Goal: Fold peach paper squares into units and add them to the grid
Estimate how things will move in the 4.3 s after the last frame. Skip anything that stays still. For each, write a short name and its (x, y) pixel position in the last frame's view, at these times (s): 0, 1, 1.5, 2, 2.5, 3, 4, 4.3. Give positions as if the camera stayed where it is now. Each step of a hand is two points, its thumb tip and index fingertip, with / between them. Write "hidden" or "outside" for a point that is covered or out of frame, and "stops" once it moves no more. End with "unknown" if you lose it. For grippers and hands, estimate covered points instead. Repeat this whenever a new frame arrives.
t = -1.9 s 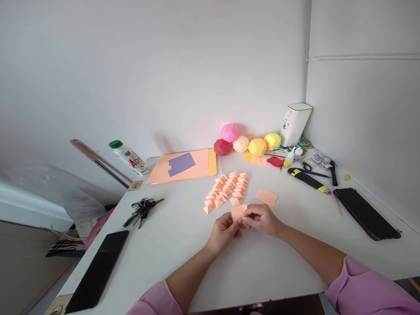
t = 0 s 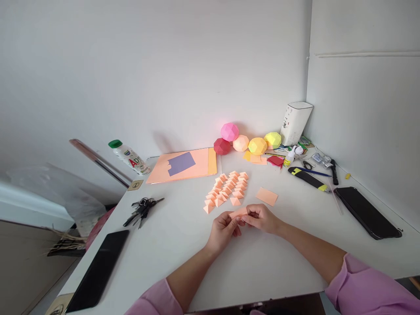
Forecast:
left hand: (240, 216)/(240, 219) (244, 222)/(242, 230) (242, 224)/(238, 231) (243, 227)/(240, 231) (239, 224)/(235, 226) (238, 215)/(235, 218) (238, 216)/(236, 218) (239, 216)/(240, 220)
right hand: (242, 217)/(252, 222) (244, 223)/(248, 225) (249, 223)/(253, 222) unknown

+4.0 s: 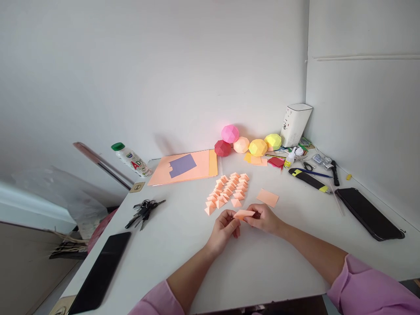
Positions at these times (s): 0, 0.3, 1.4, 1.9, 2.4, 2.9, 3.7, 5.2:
left hand: (239, 217)/(237, 220) (240, 217)/(241, 222) (236, 211)/(235, 220) (231, 209)/(230, 219) (235, 212)/(234, 223) (236, 212)/(235, 222) (240, 217)/(240, 224) (241, 218)/(241, 225)
right hand: (245, 218)/(249, 220) (244, 218)/(247, 221) (245, 217)/(247, 225) (244, 222)/(239, 209) (244, 222)/(241, 216) (244, 222)/(241, 215) (244, 219)/(244, 218) (243, 216)/(247, 221)

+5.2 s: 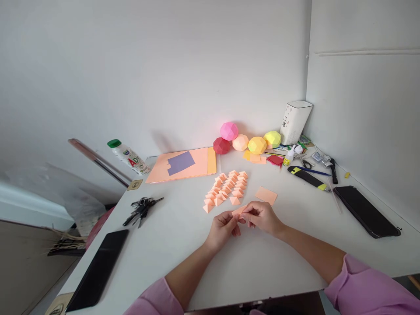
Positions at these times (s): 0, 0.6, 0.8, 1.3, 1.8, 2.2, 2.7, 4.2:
right hand: (242, 214)/(245, 218) (242, 211)/(243, 217) (242, 211)/(244, 217) (242, 211)/(245, 217) (242, 213)/(247, 219) (243, 221)/(244, 222) (246, 224)/(245, 224) (245, 221)/(253, 220)

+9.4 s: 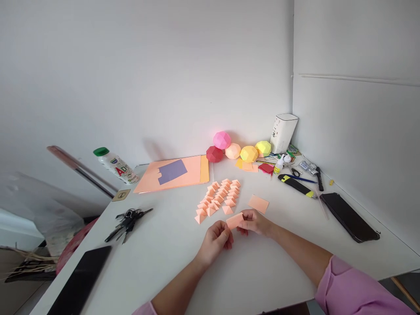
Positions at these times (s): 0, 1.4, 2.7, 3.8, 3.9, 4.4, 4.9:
peach origami paper square: (234, 221) (234, 226) stops
left hand: (230, 229)/(227, 235) (234, 227)/(228, 231) (233, 228)/(236, 224) stops

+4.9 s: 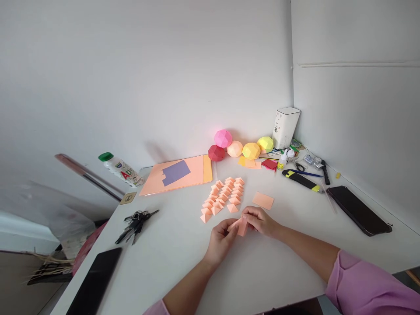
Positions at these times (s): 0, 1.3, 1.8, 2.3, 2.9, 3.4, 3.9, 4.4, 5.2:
left hand: (239, 224)/(242, 224) (239, 224)/(238, 224) (238, 224)/(236, 230) (237, 224)/(235, 232) (236, 225)/(235, 230) (233, 225)/(233, 232) (234, 224)/(234, 227) (240, 229)/(238, 234) (231, 225)/(229, 231)
right hand: (243, 215)/(245, 222) (240, 223)/(239, 227) (241, 224)/(240, 227) (241, 223)/(241, 227) (241, 224)/(242, 228) (241, 224)/(242, 229) (242, 224)/(243, 228) (244, 229)/(244, 231) (241, 222)/(243, 223)

